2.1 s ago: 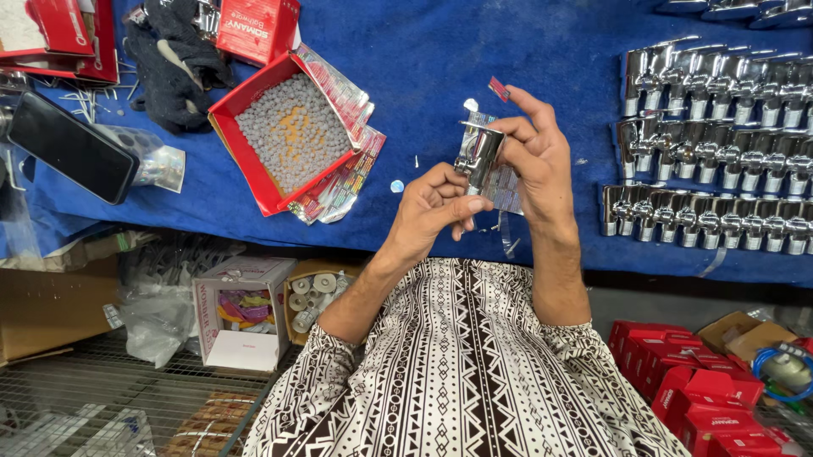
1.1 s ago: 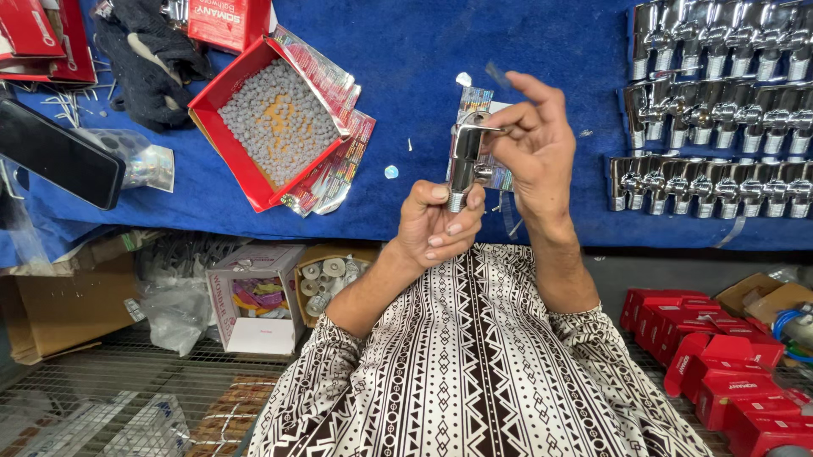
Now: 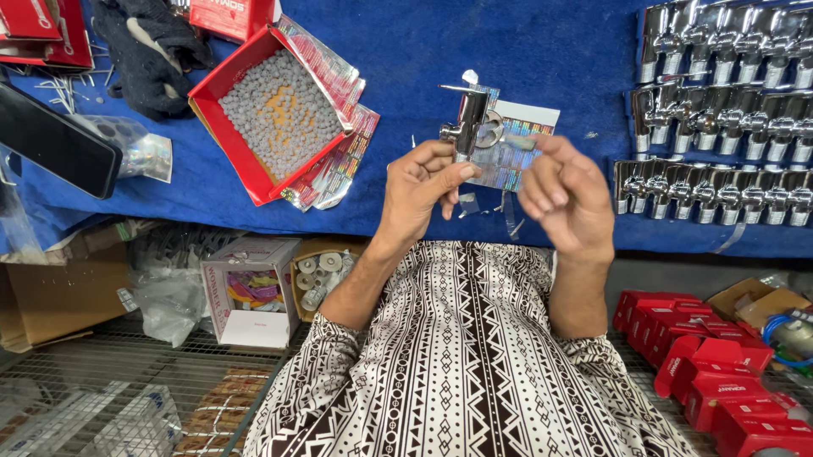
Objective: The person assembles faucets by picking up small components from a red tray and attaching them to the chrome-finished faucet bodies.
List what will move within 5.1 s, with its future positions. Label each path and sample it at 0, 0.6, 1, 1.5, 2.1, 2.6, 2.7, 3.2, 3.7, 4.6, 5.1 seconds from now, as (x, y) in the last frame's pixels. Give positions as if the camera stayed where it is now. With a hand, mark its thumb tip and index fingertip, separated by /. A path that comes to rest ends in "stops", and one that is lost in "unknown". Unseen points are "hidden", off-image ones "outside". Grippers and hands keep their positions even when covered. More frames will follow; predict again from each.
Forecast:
chrome faucet: (467, 123) (472, 126) (478, 131) (493, 146) (510, 159) (512, 163) (544, 135) (564, 121) (572, 124) (587, 97) (598, 99)
small holographic sticker: (518, 142) (490, 146) (487, 142) hidden hidden hidden hidden hidden hidden hidden hidden
left hand: (465, 168)/(466, 154) (472, 171)/(466, 158) (476, 175)/(472, 157) (483, 189)/(488, 174) (495, 195)/(507, 189) (512, 196)/(508, 182) (538, 168)/(528, 159) (576, 155)/(551, 139) (584, 148)/(593, 125) (600, 121)/(602, 104) (562, 163)/(570, 143)
right hand: (560, 166)/(533, 142) (536, 168)/(503, 144) (523, 163)/(501, 141) (498, 158)/(496, 144) (519, 160)/(509, 157) (515, 176)/(518, 152) (538, 169)/(556, 137) (566, 188)/(583, 166) (578, 200)/(603, 188) (570, 186)/(595, 171) (619, 164)/(650, 156)

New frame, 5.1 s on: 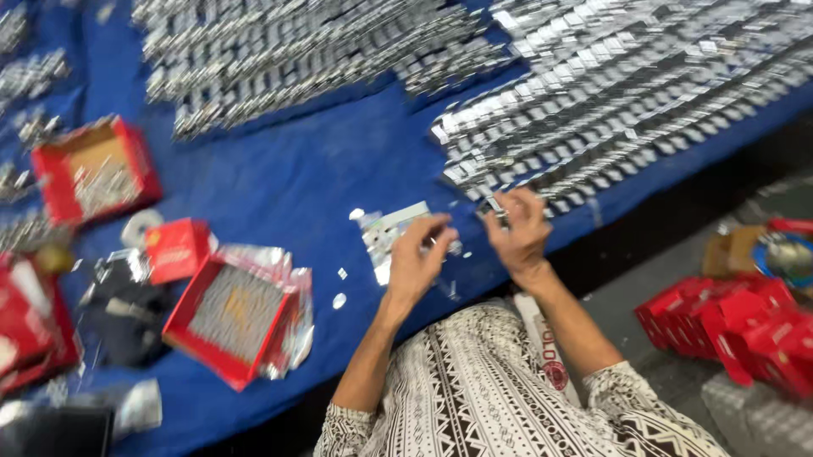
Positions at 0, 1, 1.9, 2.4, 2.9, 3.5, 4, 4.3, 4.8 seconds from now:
chrome faucet: (413, 84) (391, 105) (364, 309) (357, 300) (382, 285) (359, 295) (362, 293) (384, 270) (375, 283)
left hand: (448, 232)/(444, 219) (395, 337)/(420, 280) (407, 304)/(382, 253) (392, 286)/(382, 269) (398, 286)/(387, 267) (377, 291)/(364, 272) (353, 290)/(355, 275) (248, 326)/(243, 323) (255, 319)/(253, 316)
right hand: (491, 210)/(498, 195) (410, 97)/(397, 86) (410, 269)/(387, 264) (421, 247)/(394, 220) (414, 242)/(404, 241) (397, 259)/(382, 250) (394, 285)/(376, 258) (412, 267)/(398, 238) (403, 282)/(386, 252)

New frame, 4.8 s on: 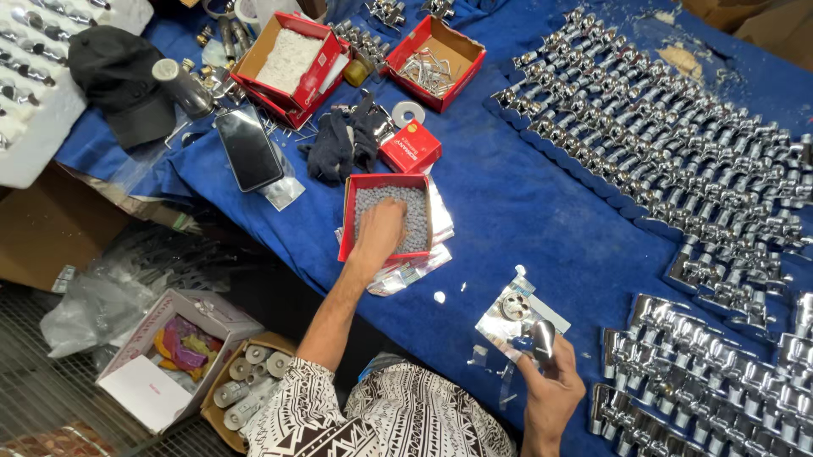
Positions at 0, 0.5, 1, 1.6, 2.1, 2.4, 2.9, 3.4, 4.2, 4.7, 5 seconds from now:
chrome faucet: (540, 344) (543, 347) (546, 355) (556, 360) (531, 352) (534, 300) (533, 302) (525, 310) (535, 341) (558, 372) (525, 347)
left hand: (398, 219)/(399, 216) (404, 225)/(403, 218) (410, 221)/(406, 219) (408, 215)/(407, 211) (492, 265)/(500, 265) (507, 293)/(515, 277) (522, 294)/(527, 283) (506, 308)/(511, 294) (520, 345)/(543, 329) (534, 360)/(555, 357) (520, 353)/(535, 336)
right hand: (518, 355)/(542, 329) (523, 357)/(546, 332) (525, 365)/(547, 339) (540, 373)/(558, 349) (529, 352)/(533, 338) (523, 311)/(539, 288) (503, 302)/(532, 285) (500, 319)/(528, 305) (512, 351)/(540, 339) (531, 385)/(561, 361) (527, 371)/(544, 348)

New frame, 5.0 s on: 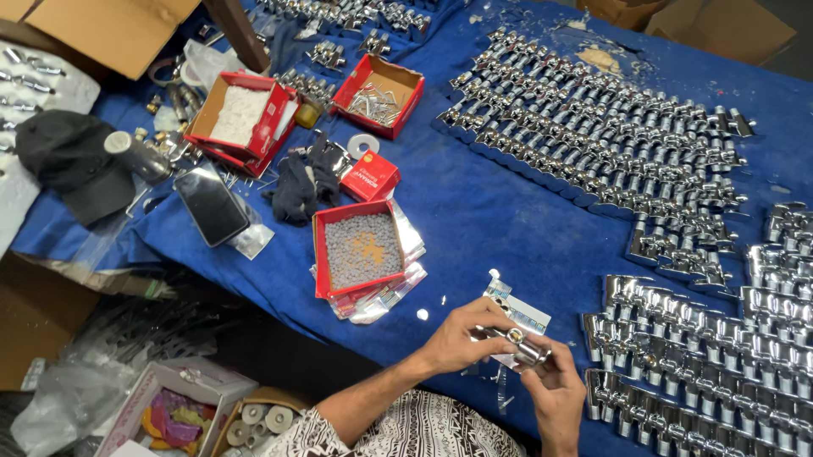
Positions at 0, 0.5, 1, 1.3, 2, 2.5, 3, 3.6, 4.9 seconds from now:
chrome faucet: (514, 343) (517, 353) (504, 340) (511, 352) (493, 278) (487, 274) (496, 269) (494, 266) (472, 287)
left hand: (508, 348)/(519, 329) (507, 357)/(525, 339) (502, 336)/(507, 321) (494, 374)/(506, 365) (482, 289)/(495, 290) (480, 280)/(492, 284) (488, 279)/(498, 283) (484, 279)/(493, 284) (464, 303)/(476, 303)
right hand: (524, 367)/(535, 341) (529, 350)/(519, 336) (514, 356)/(520, 337) (528, 356)/(535, 338) (526, 310)/(535, 294) (516, 299)/(517, 293) (512, 294)/(517, 293) (513, 296)/(518, 296) (523, 350)/(558, 325)

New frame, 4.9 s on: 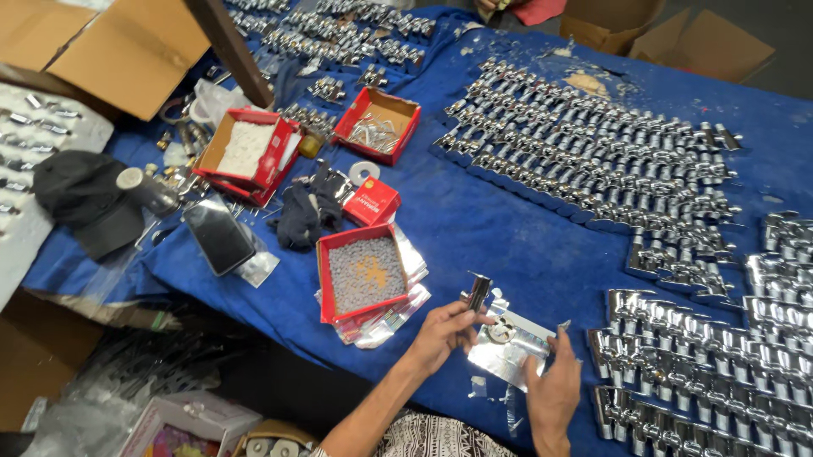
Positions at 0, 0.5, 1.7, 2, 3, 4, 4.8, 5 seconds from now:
chrome faucet: (476, 297) (494, 304) (503, 313) (509, 313) (517, 320) (529, 347) (528, 358) (526, 354)
small holographic sticker: (564, 326) (554, 313) (541, 322) (539, 344) (523, 331) hidden hidden hidden
left hand: (469, 313)/(481, 312) (485, 318)/(497, 322) (501, 341)/(499, 338) (510, 342)/(503, 329) (515, 346)/(513, 336) (514, 361)/(521, 358) (515, 376)/(521, 367) (514, 372)/(516, 362)
right hand: (531, 357)/(563, 330) (524, 346)/(551, 318) (548, 353)/(551, 331) (574, 382)/(550, 352) (562, 368)/(532, 338) (531, 352)/(524, 344) (529, 361)/(526, 354) (531, 363)/(531, 353)

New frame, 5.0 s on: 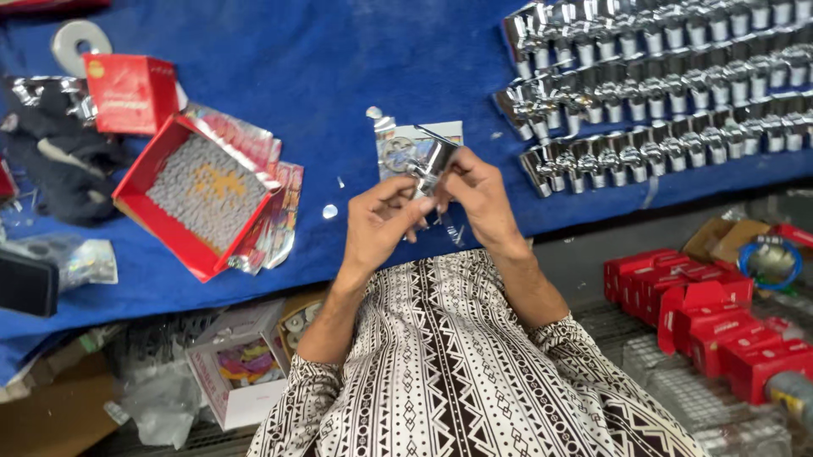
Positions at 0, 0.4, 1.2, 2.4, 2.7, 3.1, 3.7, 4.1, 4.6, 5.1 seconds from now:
chrome faucet: (432, 166) (461, 171) (505, 172) (516, 178) stops
chrome faucet: hidden hidden hidden (430, 127) (394, 231) (407, 228) (413, 233) (401, 237) (404, 231) (383, 232)
left hand: (426, 203)/(426, 183) (449, 203)/(446, 175) (463, 227)/(463, 215) (421, 124)/(415, 98) (381, 239)/(370, 216) (385, 256)/(380, 237) (241, 217)/(234, 212) (198, 218)/(199, 219) (192, 221)/(189, 222) (320, 232)/(322, 221)
right hand: (443, 170)/(439, 157) (452, 188)/(456, 162) (509, 186)/(506, 177) (491, 183)/(508, 144) (431, 209)/(420, 187) (434, 194)/(422, 183) (415, 244)/(407, 216) (411, 247)/(403, 222) (414, 242)/(405, 220) (390, 234)/(386, 196)

